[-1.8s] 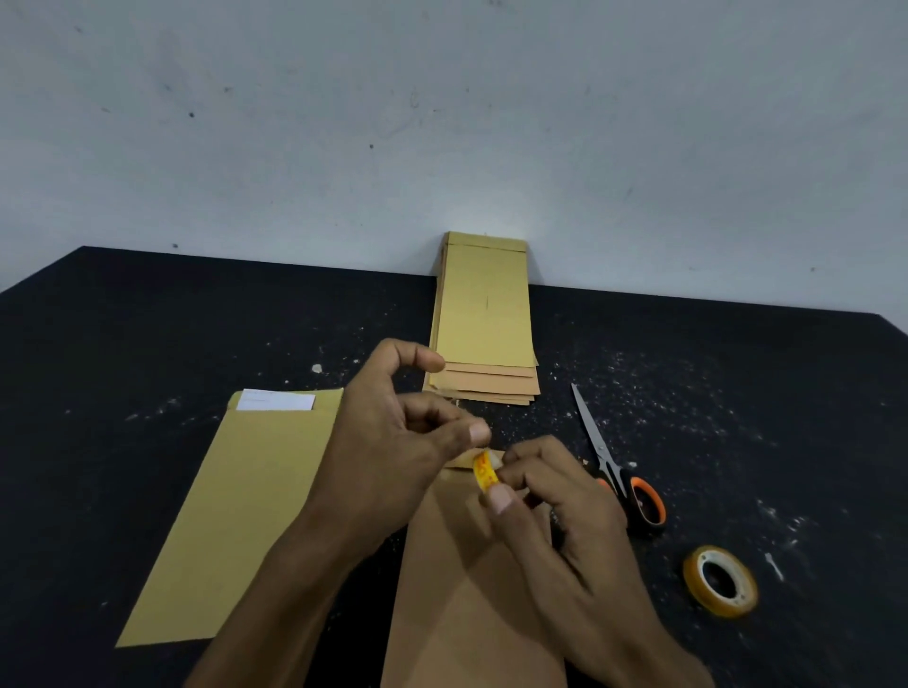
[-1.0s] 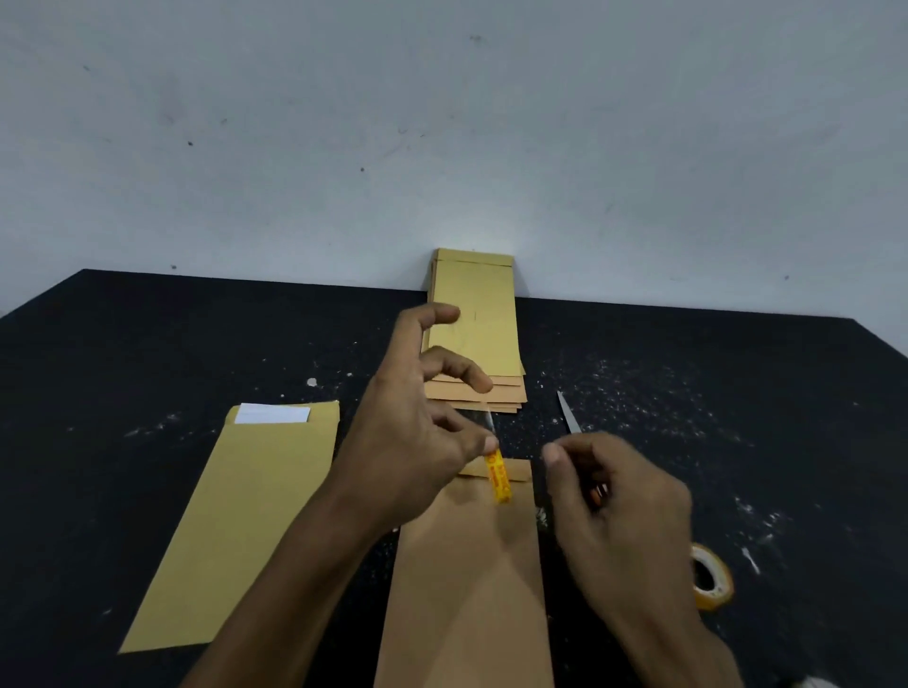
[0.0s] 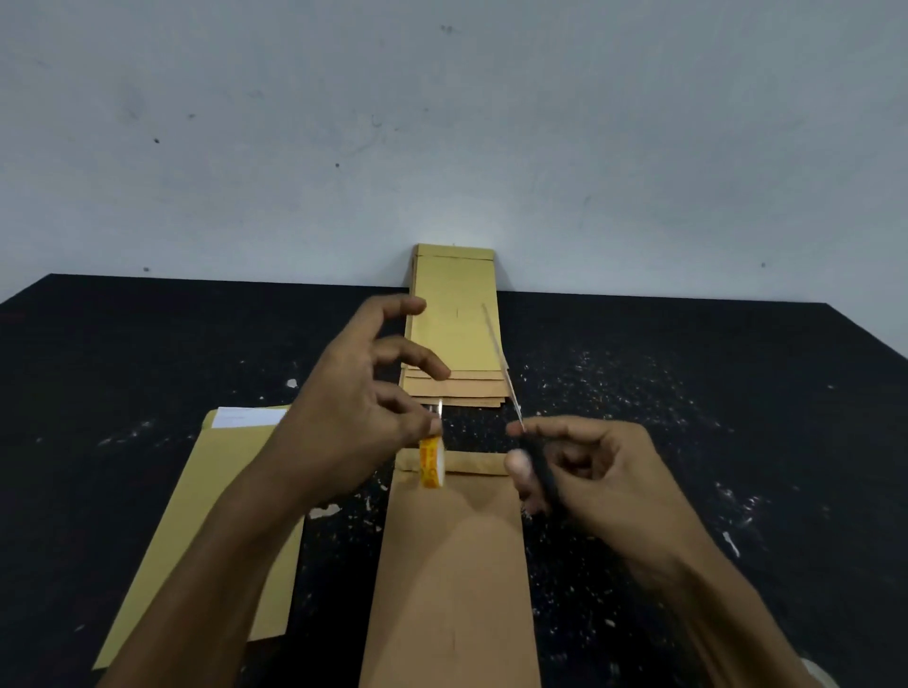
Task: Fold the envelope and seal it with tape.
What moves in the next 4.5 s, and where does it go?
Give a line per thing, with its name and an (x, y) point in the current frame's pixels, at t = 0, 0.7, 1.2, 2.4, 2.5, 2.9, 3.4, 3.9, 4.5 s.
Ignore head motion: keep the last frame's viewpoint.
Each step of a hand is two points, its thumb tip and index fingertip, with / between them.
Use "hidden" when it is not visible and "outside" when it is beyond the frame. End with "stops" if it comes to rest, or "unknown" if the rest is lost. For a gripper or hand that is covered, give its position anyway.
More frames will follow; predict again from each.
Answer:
small yellow tape roll: (431, 461) (373, 518) (418, 468) (509, 412) (500, 413) (490, 412) (497, 420) stops
orange and black scissors: (525, 433) (499, 528) (572, 452) (543, 435) stops
clear tape strip: hidden hidden (427, 321) hidden hidden hidden hidden (487, 305) (491, 321)
left hand: (438, 423)/(429, 308) (393, 480)/(437, 364) (428, 430)/(422, 292) (541, 417)/(464, 275) (541, 425)/(477, 284) (503, 409)/(487, 304) (520, 423)/(506, 314) (498, 357)/(481, 287) (442, 302)/(456, 308)
right hand: (501, 468)/(502, 431) (506, 588)/(478, 538) (546, 474)/(581, 465) (519, 369)/(518, 366) (521, 372)/(518, 370) (517, 395)/(510, 399) (514, 409)/(532, 393) (526, 330)/(522, 326) (512, 322)/(513, 325)

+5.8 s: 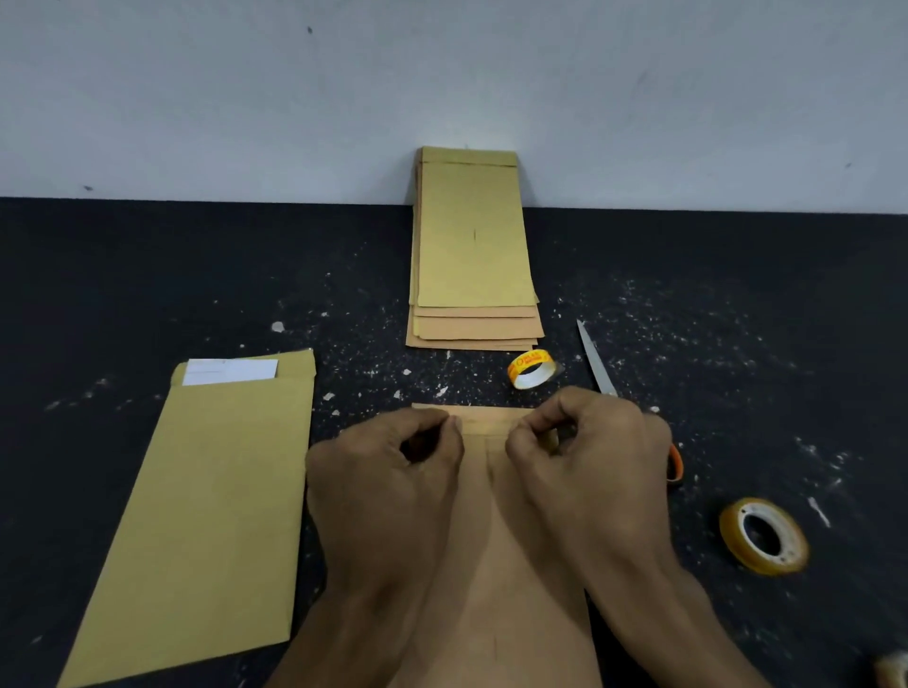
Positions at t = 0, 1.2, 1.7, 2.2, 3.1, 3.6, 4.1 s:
brown envelope: (494, 567) (494, 567) (494, 567) (494, 567) (494, 567) (494, 567) (501, 592)
clear tape strip: (485, 428) (465, 438) (489, 441) (501, 444) (497, 443) (497, 443) (469, 463)
left hand: (456, 422)/(448, 404) (434, 423)/(410, 398) (445, 459)/(494, 440) (438, 467)/(491, 437) (454, 420)/(464, 390) (459, 449)/(468, 413) (453, 471)/(462, 435)
right hand: (517, 426)/(517, 438) (521, 438)/(522, 452) (516, 434)/(525, 449) (520, 425)/(531, 444) (548, 428)/(556, 390) (534, 436)/(517, 386) (502, 457)/(490, 417)

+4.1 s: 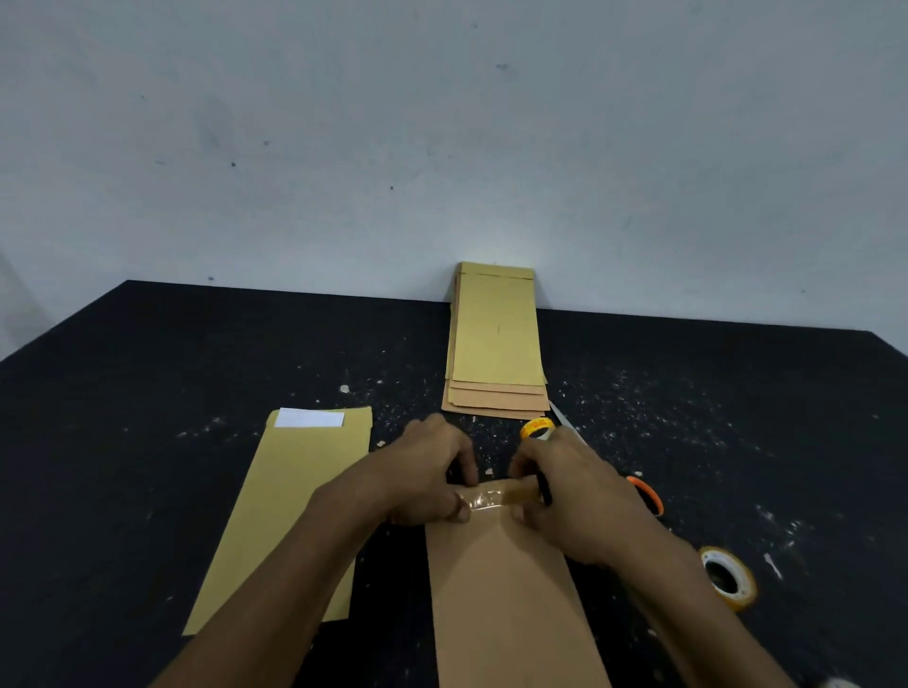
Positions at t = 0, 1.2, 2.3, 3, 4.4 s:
brown envelope: (508, 593) (497, 369) (495, 330) stops
yellow envelope: (277, 504) (277, 504) (277, 504) (325, 525) (356, 488)
white paper: (309, 418) (309, 418) (309, 418) (341, 411) (389, 362)
clear tape strip: (487, 499) (491, 289) (495, 271) stops
left hand: (473, 507)/(482, 479) (476, 339)/(454, 318) (399, 340)/(386, 328) (324, 447)/(307, 432) (380, 332)/(407, 374)
right hand: (512, 500)/(504, 467) (518, 355)/(530, 343) (459, 364)/(457, 359) (349, 483)/(365, 437) (399, 429)/(427, 392)

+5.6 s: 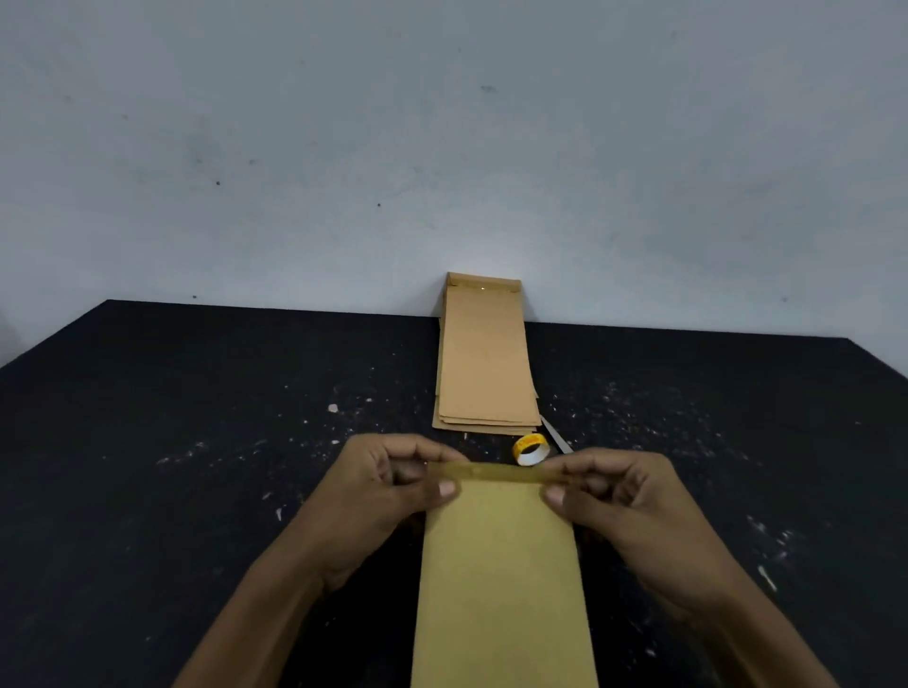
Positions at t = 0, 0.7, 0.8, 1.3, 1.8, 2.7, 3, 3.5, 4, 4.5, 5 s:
small yellow tape roll: (531, 450) (531, 450) (531, 450) (533, 453) (535, 456) (523, 481) (528, 498) (534, 479) (549, 480) (529, 479) (509, 479)
yellow envelope: (504, 582) (505, 596) (506, 599) (511, 605) stops
left hand: (453, 486)/(467, 465) (440, 488)/(472, 480) (439, 489)/(471, 481) (568, 434)/(533, 454) (568, 448)/(555, 451) (544, 510)/(560, 504) (546, 529)/(560, 531) (570, 502)/(564, 491) (583, 486)/(567, 476) (570, 483)/(572, 469) (516, 446)/(533, 438)
right hand: (550, 494)/(533, 475) (564, 505)/(528, 498) (563, 508)/(529, 497) (550, 512)/(525, 497) (555, 509)/(522, 487) (560, 473)/(549, 466) (546, 476)/(534, 488) (550, 465)/(546, 469) (565, 453)/(557, 456) (564, 455)/(558, 456) (526, 497)/(527, 478)

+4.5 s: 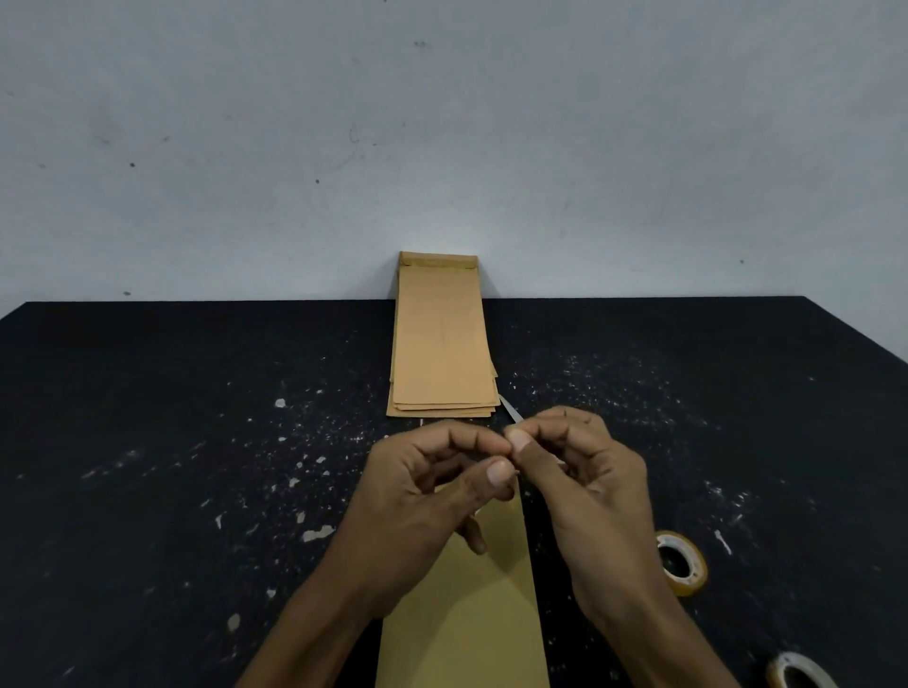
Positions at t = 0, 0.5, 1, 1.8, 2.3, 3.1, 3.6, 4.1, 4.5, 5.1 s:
small yellow tape roll: (473, 465) (453, 466) (465, 459) (452, 457) (481, 506) (398, 469) (341, 534) (374, 491) (429, 493) (501, 490)
orange and black scissors: (515, 414) (515, 414) (515, 414) (515, 414) (553, 464) (516, 465) (495, 539) (564, 455) (554, 461) (550, 491)
clear tape strip: hidden hidden hidden hidden hidden hidden hidden (387, 359) (428, 364) (467, 363)
left hand: (512, 466)/(515, 452) (456, 432)/(477, 420) (435, 422)/(444, 374) (445, 426)/(386, 319) (487, 472)/(451, 333) (416, 435)/(401, 291) (383, 493)/(436, 356) (401, 453)/(413, 304) (448, 453)/(447, 311) (518, 465)/(488, 319)
right hand: (510, 437)/(501, 439) (468, 485)/(470, 464) (466, 454)/(466, 490) (461, 457)/(452, 492) (551, 477)/(559, 469) (493, 518)/(496, 475) (504, 607)/(478, 553) (536, 490)/(569, 469) (540, 491)/(569, 464) (517, 437)/(500, 438)

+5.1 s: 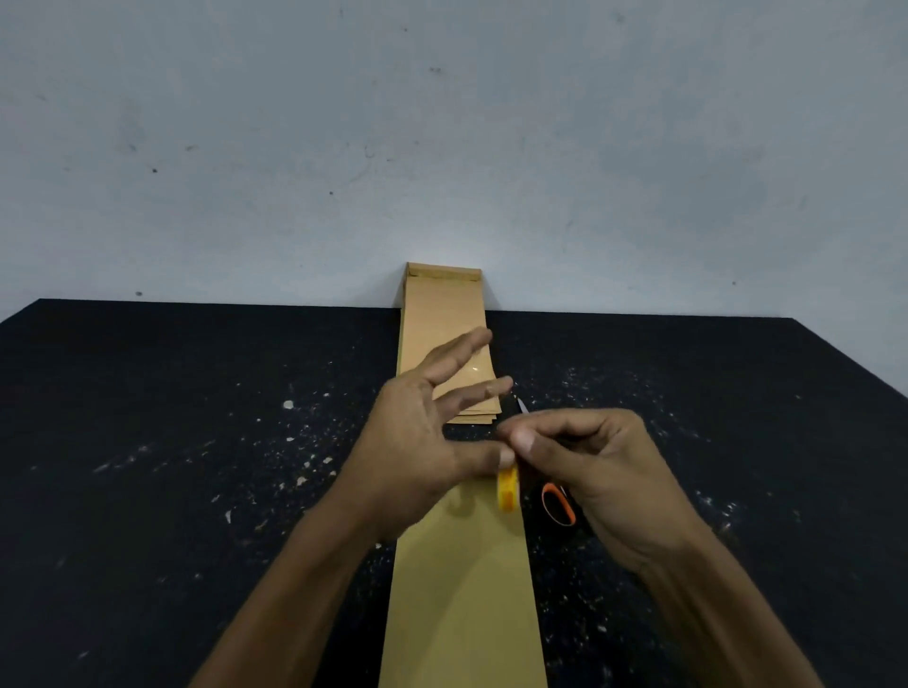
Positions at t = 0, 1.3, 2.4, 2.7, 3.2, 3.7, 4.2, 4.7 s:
small yellow tape roll: (508, 487) (487, 433) stops
clear tape strip: (475, 369) hidden (456, 377) (503, 371) (495, 388) (459, 438) (466, 470) (457, 484)
left hand: (521, 466)/(496, 329) (496, 428)/(481, 424) (384, 350)/(432, 322) (446, 390)/(447, 340) (416, 380)/(451, 399) (434, 442)/(439, 455) (434, 463)/(436, 472) (449, 461)/(432, 480)
right hand: (521, 439)/(505, 441) (510, 428)/(522, 414) (480, 396)/(482, 405) (523, 371)/(515, 377) (533, 382)/(524, 391) (507, 422)/(503, 436) (502, 461)/(505, 474) (465, 472)/(495, 485)

